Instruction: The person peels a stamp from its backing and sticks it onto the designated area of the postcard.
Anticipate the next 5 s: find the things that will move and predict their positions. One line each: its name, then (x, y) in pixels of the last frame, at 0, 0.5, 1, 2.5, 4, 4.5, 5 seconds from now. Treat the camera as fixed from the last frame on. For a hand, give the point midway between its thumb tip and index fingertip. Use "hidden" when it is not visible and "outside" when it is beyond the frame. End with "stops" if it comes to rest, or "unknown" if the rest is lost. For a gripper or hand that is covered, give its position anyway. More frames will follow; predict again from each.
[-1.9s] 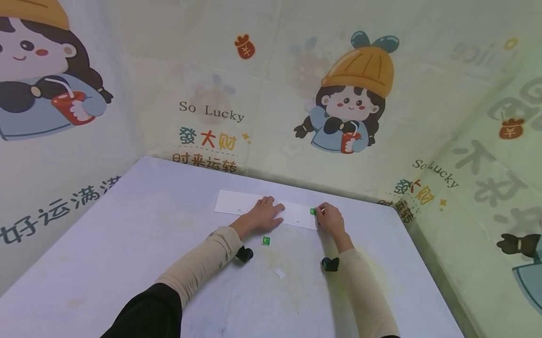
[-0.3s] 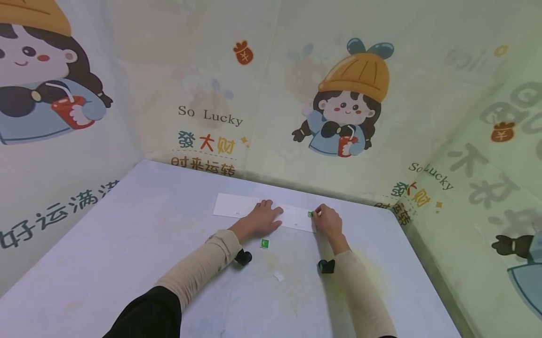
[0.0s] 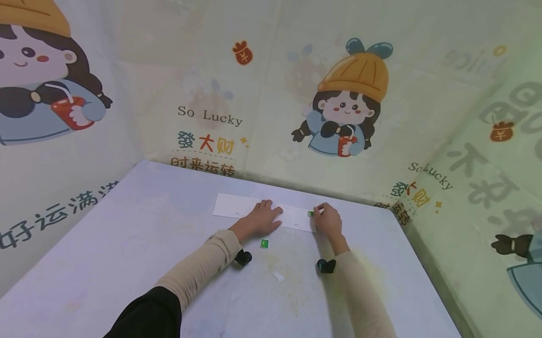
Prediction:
right hand: (317, 211) (315, 209) (307, 214) (303, 219) (305, 220) unknown

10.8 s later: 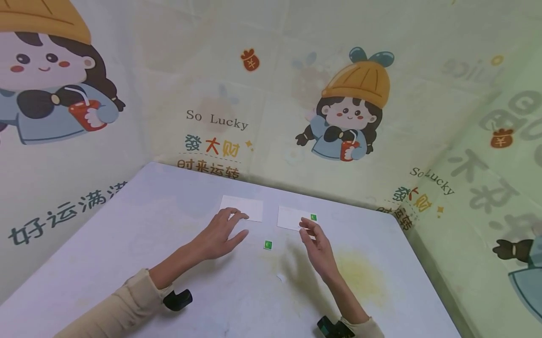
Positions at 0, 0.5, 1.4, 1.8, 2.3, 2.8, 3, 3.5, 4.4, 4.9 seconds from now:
left hand: (246, 227) (237, 226) (225, 217) (223, 214) (221, 211) stops
right hand: (301, 227) (294, 230) (275, 244) (272, 245) stops

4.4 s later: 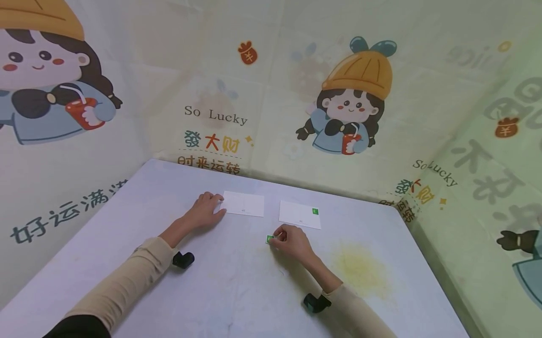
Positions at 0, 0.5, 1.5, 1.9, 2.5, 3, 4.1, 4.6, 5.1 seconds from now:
left hand: (221, 206) (220, 208) (219, 208) (219, 209) (219, 209) (219, 209) (227, 213) (234, 221) (241, 230)

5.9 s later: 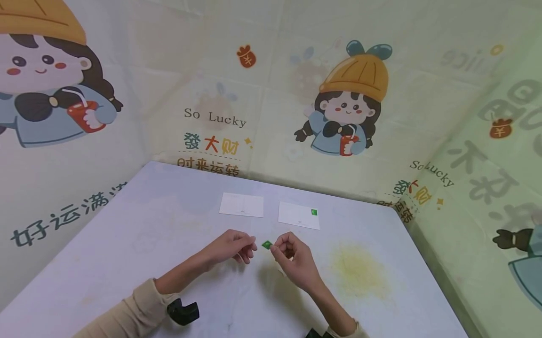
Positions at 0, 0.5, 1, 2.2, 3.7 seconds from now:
left hand: (253, 248) (258, 253) (259, 254) (259, 251) (263, 257)

